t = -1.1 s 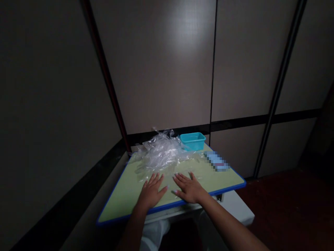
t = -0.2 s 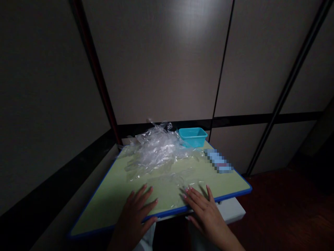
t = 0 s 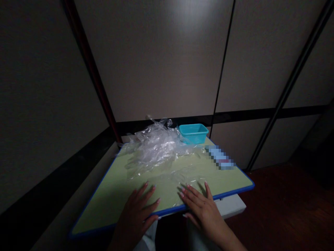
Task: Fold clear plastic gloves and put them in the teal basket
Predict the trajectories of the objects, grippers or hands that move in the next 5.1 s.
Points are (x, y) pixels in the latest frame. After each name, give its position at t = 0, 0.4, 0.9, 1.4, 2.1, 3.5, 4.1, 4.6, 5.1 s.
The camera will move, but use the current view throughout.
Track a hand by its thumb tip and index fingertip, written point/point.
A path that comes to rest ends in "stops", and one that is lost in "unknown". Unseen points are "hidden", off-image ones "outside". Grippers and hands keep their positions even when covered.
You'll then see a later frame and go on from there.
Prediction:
clear plastic glove: (171, 189) (169, 191) (171, 192) (170, 185) (162, 185) (162, 186) (166, 186) stops
left hand: (155, 214)/(160, 202) (151, 211)/(156, 207) (154, 213)/(159, 208) (153, 199)/(156, 198) (136, 187)/(137, 185) (139, 183)/(139, 183) (151, 199)/(153, 186) (152, 198)/(152, 183) (155, 205)/(162, 190)
right hand: (189, 211)/(180, 196) (187, 208)/(181, 198) (189, 208)/(181, 200) (190, 194)/(186, 192) (180, 174)/(184, 179) (179, 176)/(181, 178) (179, 175)/(181, 177) stops

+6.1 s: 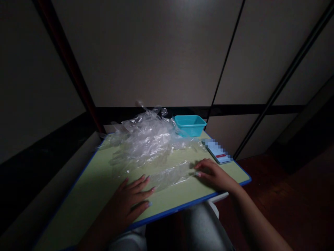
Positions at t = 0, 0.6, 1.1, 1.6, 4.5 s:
left hand: (147, 204)/(156, 190) (147, 204)/(155, 190) (146, 204)/(154, 190) (146, 204)/(154, 190) (146, 213)/(155, 193)
right hand: (198, 174)/(196, 170) (196, 174)/(199, 175) (196, 179)/(195, 165) (156, 209)/(155, 185) (167, 193)/(166, 167)

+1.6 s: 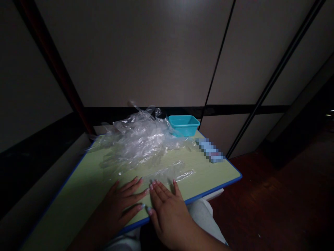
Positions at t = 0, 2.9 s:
left hand: (139, 207)/(148, 192) (139, 217)/(148, 196)
right hand: (149, 211)/(148, 187) (160, 194)/(159, 168)

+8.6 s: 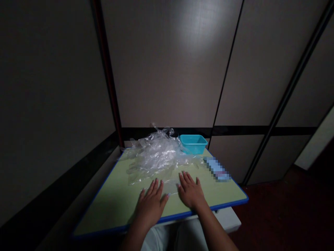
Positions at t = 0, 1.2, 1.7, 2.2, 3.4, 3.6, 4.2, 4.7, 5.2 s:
clear plastic glove: (170, 188) (167, 188) (162, 190) (166, 188) (166, 188) (166, 188) (169, 187) stops
left hand: (167, 196)/(163, 183) (154, 197)/(151, 182) (149, 196)/(152, 184) (149, 196)/(152, 183) (149, 197)/(151, 184) (149, 197)/(151, 184) (154, 197)/(152, 182) (167, 189)/(170, 175) (168, 194)/(167, 181)
right hand: (179, 185)/(180, 174) (179, 185)/(179, 172) (168, 190)/(166, 180) (178, 184)/(179, 171) (182, 180)/(182, 170) (182, 179)/(185, 169) (185, 181)/(190, 170) unknown

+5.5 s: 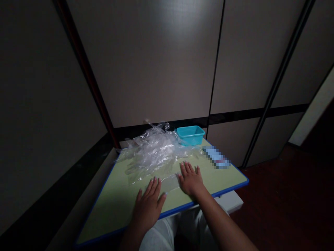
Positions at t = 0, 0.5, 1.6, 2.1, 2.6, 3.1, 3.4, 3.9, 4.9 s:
clear plastic glove: (169, 184) (165, 187) (162, 187) (165, 187) (160, 186) (157, 188) (158, 189) (155, 190) (173, 183)
left hand: (162, 196)/(160, 181) (141, 207)/(137, 198) (154, 188)/(148, 180) (152, 186)/(147, 177) (146, 184)/(141, 177) (143, 188)/(140, 181) (140, 191)/(139, 183) (140, 192)/(140, 183) (179, 166)/(181, 166)
right hand: (180, 174)/(183, 164) (170, 189)/(171, 173) (162, 193)/(167, 175) (175, 185)/(176, 171) (161, 194)/(164, 178) (157, 197)/(161, 178) (166, 190)/(172, 171) (160, 195)/(164, 177) (180, 185)/(184, 163)

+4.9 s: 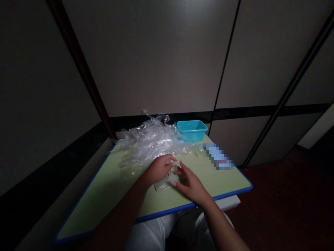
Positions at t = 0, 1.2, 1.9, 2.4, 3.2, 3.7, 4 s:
clear plastic glove: (166, 181) (172, 177) (172, 175) (172, 172) (169, 176) (170, 177) (170, 174)
left hand: (175, 164)/(177, 163) (165, 208)/(172, 185) (168, 209)/(173, 188) (166, 204)/(167, 183) (166, 206)/(170, 191) (166, 205)/(170, 188) (166, 205)/(170, 193)
right hand: (174, 184)/(180, 160) (183, 176)/(183, 160) (187, 169)/(186, 163) (166, 200)/(162, 180) (166, 190)/(162, 175) (176, 177)/(175, 164) (162, 192)/(156, 177)

